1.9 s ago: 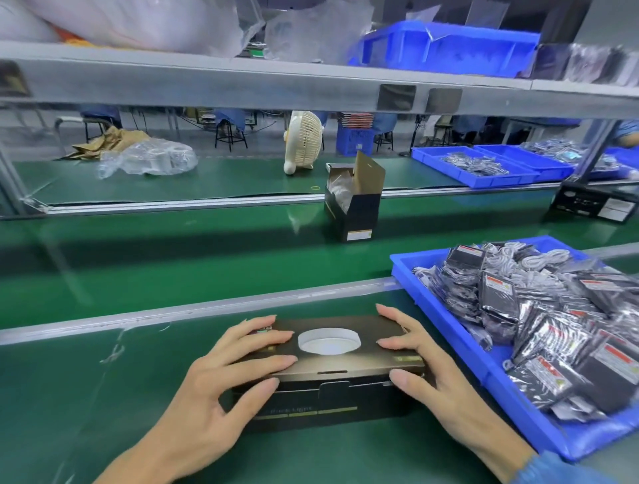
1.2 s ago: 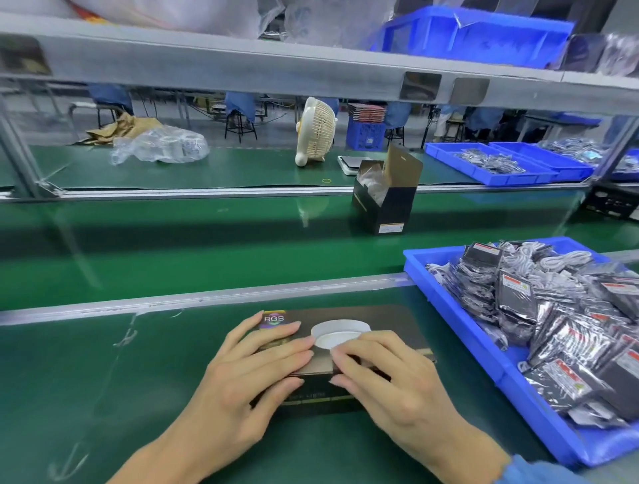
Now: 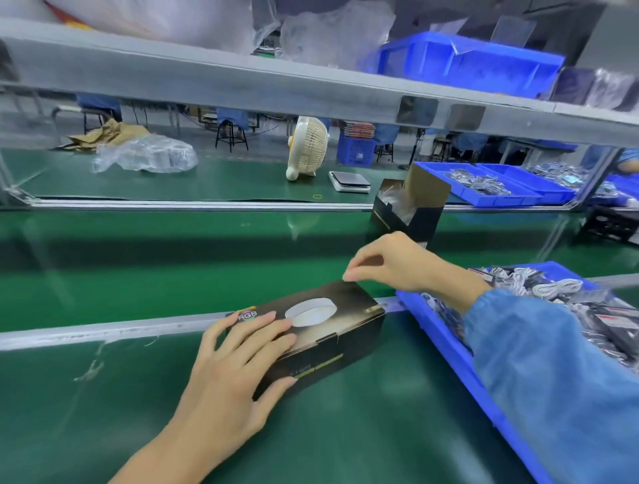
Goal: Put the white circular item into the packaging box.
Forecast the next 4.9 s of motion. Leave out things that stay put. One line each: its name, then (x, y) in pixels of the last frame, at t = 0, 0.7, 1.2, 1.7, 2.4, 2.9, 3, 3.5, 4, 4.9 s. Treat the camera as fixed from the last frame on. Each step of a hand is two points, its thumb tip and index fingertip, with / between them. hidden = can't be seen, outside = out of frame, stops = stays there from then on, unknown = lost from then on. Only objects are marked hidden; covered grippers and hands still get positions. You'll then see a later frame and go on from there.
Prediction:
black LED puck light box: (312, 334) (393, 238) stops
black LED puck light box: (407, 212) (412, 216) (350, 231) (311, 372) (293, 344) (294, 344) (288, 342) (278, 344) (277, 344) (317, 359)
small remote in plastic sleeve: hidden hidden hidden (464, 293) (261, 335) hidden hidden hidden hidden hidden
small remote in plastic sleeve: hidden hidden hidden hidden hidden (463, 298) (460, 294) (295, 325) hidden hidden
left hand: (294, 380)/(293, 341) (277, 325)/(286, 304) (153, 281)/(165, 271) (200, 300)/(199, 276) (298, 448)/(275, 385) (334, 399)/(318, 326) (325, 403)/(302, 335) (284, 462)/(259, 399) outside/(276, 381) (342, 390)/(317, 354)
right hand: (342, 277)/(346, 278) (397, 213)/(399, 201) (364, 262)/(375, 252) (472, 298)/(470, 291) (290, 330)/(289, 325) (457, 295)/(467, 295) (465, 289)/(470, 285) (337, 322)/(315, 317) (433, 221)/(419, 207) (319, 319)/(311, 313)

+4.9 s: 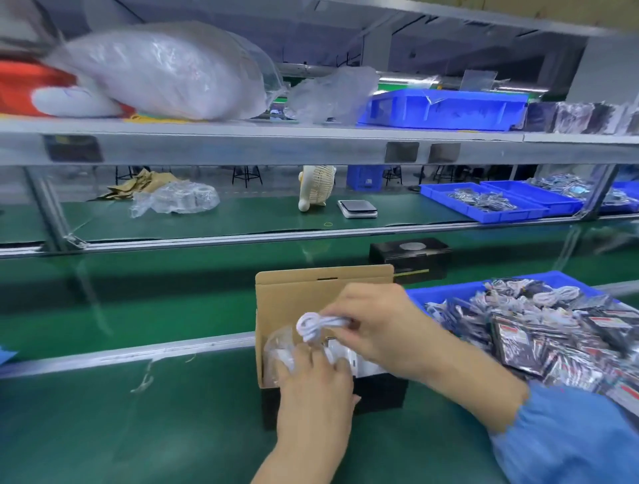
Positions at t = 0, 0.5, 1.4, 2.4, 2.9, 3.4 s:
black LED puck light box: (329, 359) (344, 361) (346, 394) (335, 395) (339, 373) (324, 277)
coiled white cable: (319, 324) (288, 369) hidden hidden hidden hidden
left hand: (354, 390)/(331, 360) (234, 332)/(244, 313) (300, 373)/(301, 355) (298, 391)/(306, 376) (305, 387)/(304, 357) (296, 371)/(308, 368)
right hand: (328, 324)/(322, 320) (311, 379)/(293, 372) (393, 371)/(387, 346) (351, 400)/(353, 393) (340, 367)/(333, 332) (317, 357)/(305, 357)

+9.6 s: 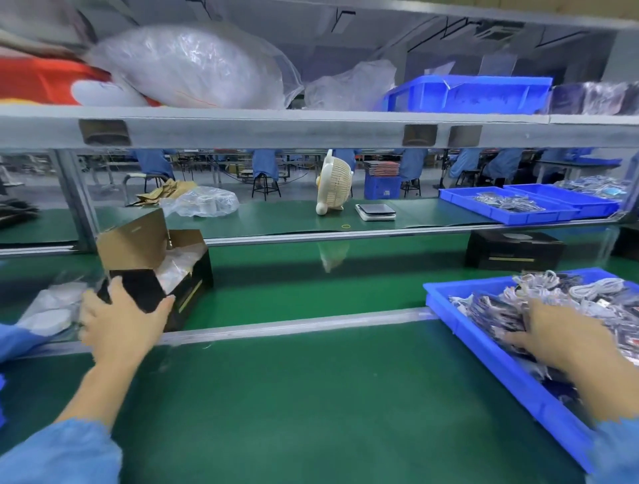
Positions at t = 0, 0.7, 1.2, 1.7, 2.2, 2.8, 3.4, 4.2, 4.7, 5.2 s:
black LED puck light box: (160, 274) (260, 289) (315, 366) (321, 362) (318, 354) (316, 347) (326, 343) (329, 345) (337, 356) (337, 378)
small remote in plastic sleeve: (514, 321) (408, 242) hidden hidden hidden hidden hidden hidden hidden hidden
small remote in plastic sleeve: hidden hidden hidden (543, 331) (555, 334) (322, 342) hidden hidden hidden hidden
coiled white cable: hidden hidden hidden hidden hidden hidden (539, 286) (262, 348) hidden hidden
left hand: (172, 303)/(118, 284) (245, 311)/(192, 263) (249, 327)/(275, 327) (345, 385)/(323, 334) (337, 400)/(319, 342) (334, 401)/(310, 351) (357, 392)/(338, 346) (359, 430)/(356, 420) (285, 335)/(291, 321) (288, 358)/(286, 352)
right hand: (499, 333)/(525, 319) (421, 242)/(422, 223) (296, 350)/(276, 356) (533, 361)/(530, 330) (593, 325)/(566, 302) (355, 328)/(349, 327) (566, 312)/(548, 306) (252, 360)/(264, 357) (402, 316)/(390, 295) (405, 349)/(382, 339)

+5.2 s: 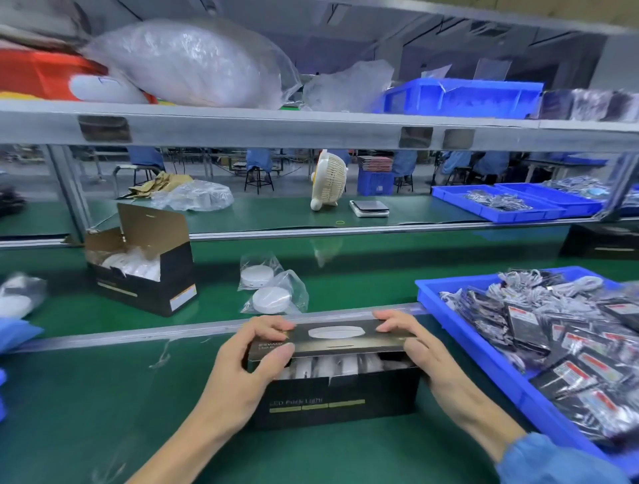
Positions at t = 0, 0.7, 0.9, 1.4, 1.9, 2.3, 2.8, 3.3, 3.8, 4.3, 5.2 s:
black LED puck light box: (334, 371) (333, 374) (325, 372) (328, 369) (326, 366) (304, 340) (295, 279) (363, 271) stops
black LED puck light box: (143, 265) (143, 265) (143, 265) (143, 265) (143, 265) (143, 265) (143, 265) (143, 265) (143, 265) (143, 265) (239, 267)
bagged white puck light: (272, 298) (272, 298) (272, 298) (272, 298) (272, 298) (272, 298) (363, 289) (347, 259) (347, 219) (275, 261) (101, 361)
bagged white puck light: (258, 274) (258, 274) (258, 274) (258, 274) (258, 274) (258, 274) (258, 274) (338, 247) (335, 205) (238, 254) (85, 331)
bagged white puck light: (14, 304) (14, 304) (14, 304) (14, 304) (14, 304) (14, 304) (14, 304) (14, 304) (196, 276) (135, 312) (29, 375)
left hand: (287, 352)/(284, 346) (297, 362)/(305, 346) (301, 376)/(309, 344) (295, 369)/(309, 349) (296, 371)/(311, 348) (281, 359)/(293, 338) (286, 329)/(297, 295) (255, 263)/(241, 251) (202, 291)/(201, 283) (80, 287)/(50, 289) (182, 337)/(183, 330)
right hand: (397, 343)/(376, 334) (367, 368)/(367, 344) (368, 367)/(366, 347) (348, 362)/(347, 346) (337, 370)/(341, 366) (315, 338)/(302, 320) (352, 298)/(362, 278) (345, 274)/(347, 258) (331, 228)/(346, 195) (12, 429)/(44, 354) (262, 290)/(248, 287)

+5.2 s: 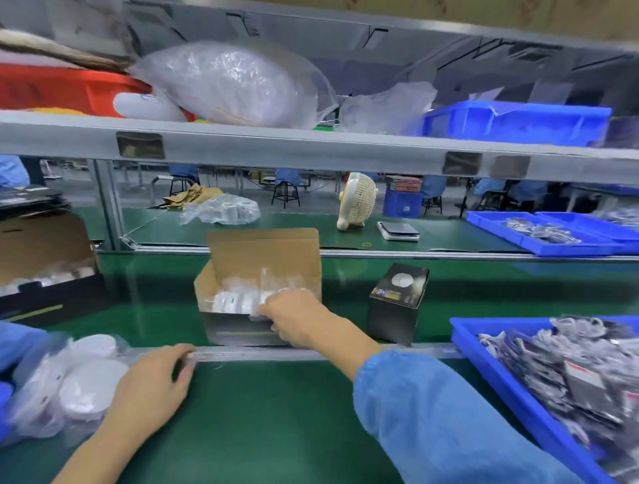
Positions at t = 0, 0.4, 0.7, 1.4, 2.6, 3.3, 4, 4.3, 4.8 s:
black LED puck light box: (260, 294) (345, 401) (363, 408) (371, 459) (347, 407) (368, 423) (381, 413) (361, 420) (361, 385)
small remote in plastic sleeve: hidden hidden (526, 353) (299, 360) hidden hidden hidden hidden hidden
coiled white cable: hidden hidden hidden hidden hidden hidden (574, 332) (570, 312) (411, 346)
left hand: (195, 360)/(197, 353) (275, 331)/(269, 306) (275, 358)/(276, 319) (278, 391)/(294, 336) (401, 458)/(364, 351) (354, 456)/(313, 400) (359, 442)/(316, 426) (347, 483)/(318, 438) (449, 435)/(434, 377)
right hand: (281, 316)/(267, 312) (410, 306)/(403, 304) (526, 353)/(530, 346) (322, 347)/(318, 337) (544, 290)/(528, 273) (477, 265)/(460, 254) (606, 344)/(582, 329) (599, 319)/(581, 305) (430, 349)/(418, 344)

